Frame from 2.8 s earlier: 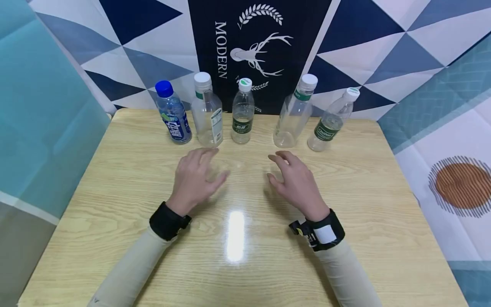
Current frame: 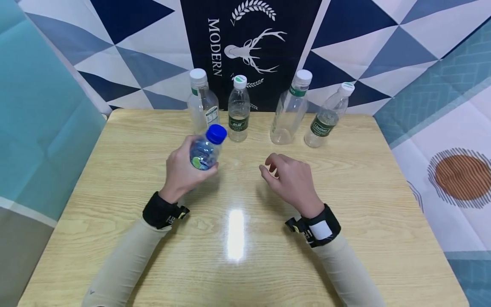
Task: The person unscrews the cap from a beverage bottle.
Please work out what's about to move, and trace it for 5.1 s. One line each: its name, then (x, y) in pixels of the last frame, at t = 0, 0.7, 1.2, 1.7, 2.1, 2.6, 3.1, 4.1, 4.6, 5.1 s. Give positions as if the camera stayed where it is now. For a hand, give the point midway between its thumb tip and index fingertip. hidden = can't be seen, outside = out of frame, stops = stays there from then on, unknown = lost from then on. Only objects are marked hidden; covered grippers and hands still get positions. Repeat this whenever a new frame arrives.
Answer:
blue-labelled plastic drink bottle: (202, 157) (232, 171) (230, 172) (231, 172) (231, 172) (231, 172) (231, 173) (235, 177) (232, 175) (230, 173)
blue bottle cap: (216, 133) (262, 156) (268, 160) (269, 167) (269, 166) (269, 166) (269, 167) (273, 165) (271, 163) (268, 165)
left hand: (217, 152) (248, 168) (250, 169) (253, 170) (252, 169) (251, 170) (251, 171) (257, 176) (254, 173) (251, 170)
right hand: (272, 167) (271, 163) (274, 162) (281, 165) stops

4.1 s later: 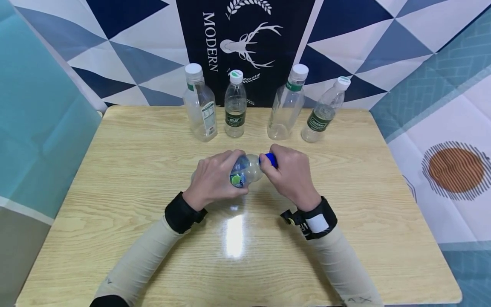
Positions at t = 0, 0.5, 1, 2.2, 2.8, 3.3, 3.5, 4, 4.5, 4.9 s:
right hand: (277, 162) (276, 160) (279, 161) (271, 158) (267, 156) stops

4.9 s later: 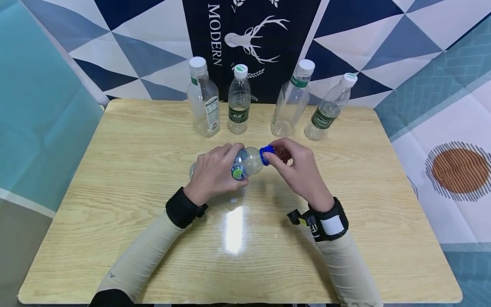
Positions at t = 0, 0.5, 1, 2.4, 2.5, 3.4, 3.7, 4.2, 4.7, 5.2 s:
blue bottle cap: (269, 153) (269, 153) (269, 153) (275, 158) (280, 159) (331, 168) (339, 166) stops
right hand: (275, 151) (274, 153) (275, 147) (280, 159) (285, 158) (337, 171) (344, 168) (351, 165) (349, 173) (348, 173)

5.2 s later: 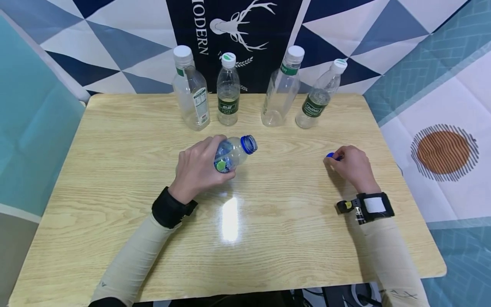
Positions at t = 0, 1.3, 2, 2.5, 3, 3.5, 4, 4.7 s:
blue-labelled plastic drink bottle: (221, 158) (216, 157) (214, 154) (188, 138) (152, 109) (145, 99) stops
left hand: (238, 156) (234, 154) (231, 151) (205, 132) (166, 98) (156, 85) (157, 86) (153, 89)
right hand: (338, 161) (269, 143) (261, 142) (263, 143) (261, 145) (263, 145) (266, 145) (267, 146)

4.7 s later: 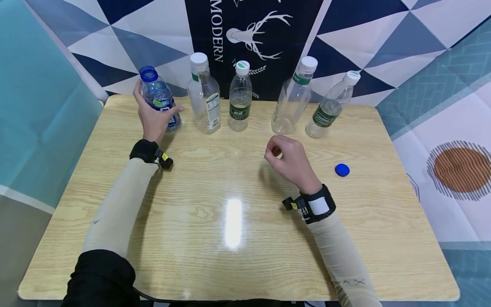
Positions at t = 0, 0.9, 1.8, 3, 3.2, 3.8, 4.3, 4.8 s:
clear bottle with white cap and green neck band: (204, 96) (204, 96) (205, 97) (206, 113) (213, 124) (236, 147) (241, 156) (241, 156)
left hand: (169, 92) (199, 108) (213, 92) (216, 108) (224, 119) (250, 147) (255, 156) (256, 157)
right hand: (277, 152) (279, 151) (280, 150) (279, 149) (282, 147) (287, 130) (293, 142) (297, 148)

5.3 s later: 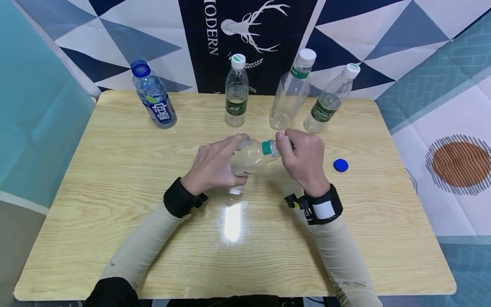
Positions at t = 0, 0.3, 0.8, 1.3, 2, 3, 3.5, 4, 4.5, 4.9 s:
left hand: (256, 159) (254, 158) (252, 154) (252, 157) (251, 154) (249, 152) stops
right hand: (295, 145) (291, 144) (296, 143) (292, 143) (287, 135) (293, 141) (286, 135) stops

